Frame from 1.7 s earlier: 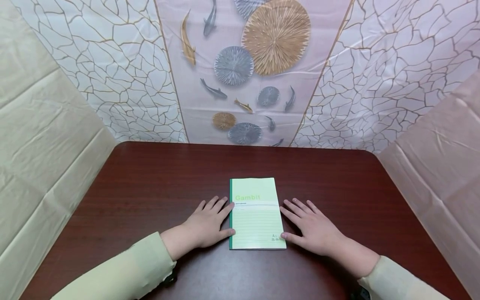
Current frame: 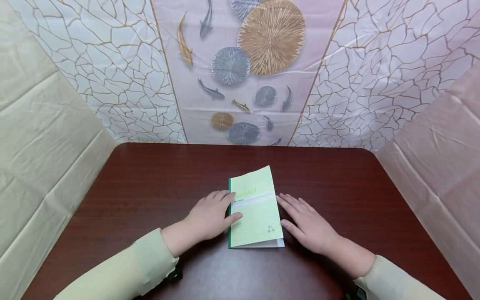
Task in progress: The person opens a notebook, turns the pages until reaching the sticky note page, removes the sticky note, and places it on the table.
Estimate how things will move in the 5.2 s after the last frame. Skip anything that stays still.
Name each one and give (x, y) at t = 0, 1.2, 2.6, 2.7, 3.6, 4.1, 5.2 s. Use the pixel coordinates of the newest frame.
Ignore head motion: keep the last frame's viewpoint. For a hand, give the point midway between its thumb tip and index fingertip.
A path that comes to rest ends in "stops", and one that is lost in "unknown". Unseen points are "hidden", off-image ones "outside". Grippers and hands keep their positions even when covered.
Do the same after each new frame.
light green notebook: (254, 209) (255, 212) (242, 211) (241, 211) (230, 212) stops
left hand: (243, 203) (268, 188) (220, 184) (216, 184) (200, 201) (206, 211) (237, 217)
right hand: (283, 208) (271, 204) (278, 216) (278, 216) unknown

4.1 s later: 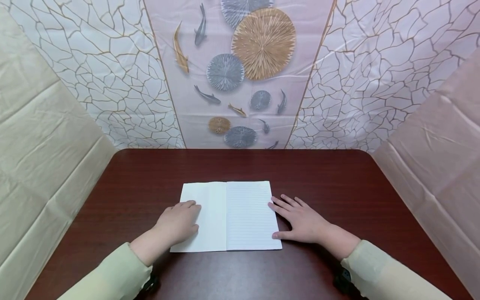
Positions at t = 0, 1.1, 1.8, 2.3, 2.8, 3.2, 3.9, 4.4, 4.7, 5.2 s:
left hand: (204, 214) (234, 219) (238, 223) unknown

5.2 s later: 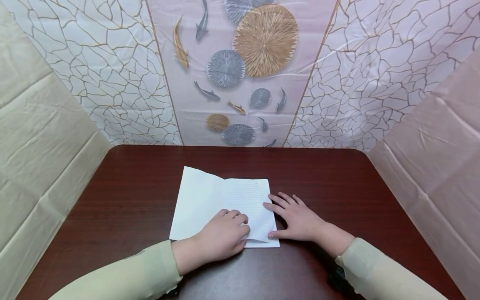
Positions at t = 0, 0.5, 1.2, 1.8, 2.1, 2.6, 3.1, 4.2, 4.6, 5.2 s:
left hand: (249, 235) (247, 233) (243, 220) (235, 203) (228, 204) (207, 210) (191, 215) (177, 237) (178, 241) (183, 233)

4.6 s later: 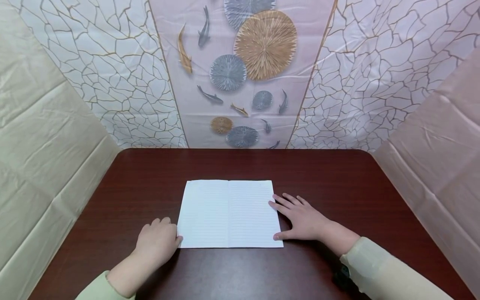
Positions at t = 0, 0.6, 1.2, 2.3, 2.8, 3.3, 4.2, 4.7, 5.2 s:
left hand: (183, 240) (188, 232) (222, 219) (234, 219) unknown

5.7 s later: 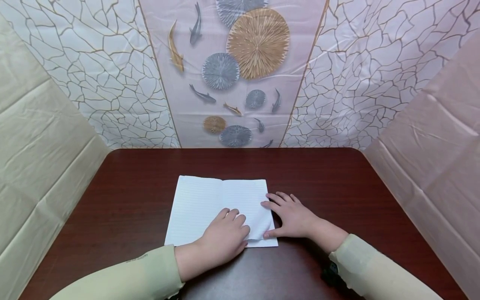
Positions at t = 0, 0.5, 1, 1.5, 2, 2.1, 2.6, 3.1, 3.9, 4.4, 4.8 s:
left hand: (249, 237) (248, 234) (245, 233) (243, 226) (240, 212) (237, 209) (214, 208) (195, 213) (174, 231) (171, 237) (174, 241)

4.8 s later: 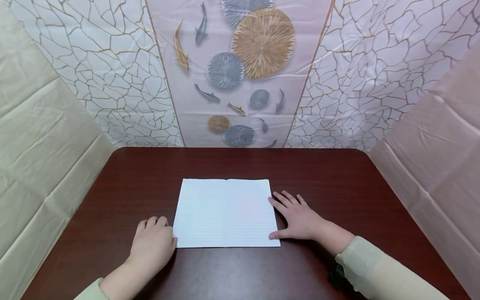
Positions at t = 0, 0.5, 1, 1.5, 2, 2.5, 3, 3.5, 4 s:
left hand: (177, 239) (178, 233) (199, 223) (235, 220) unknown

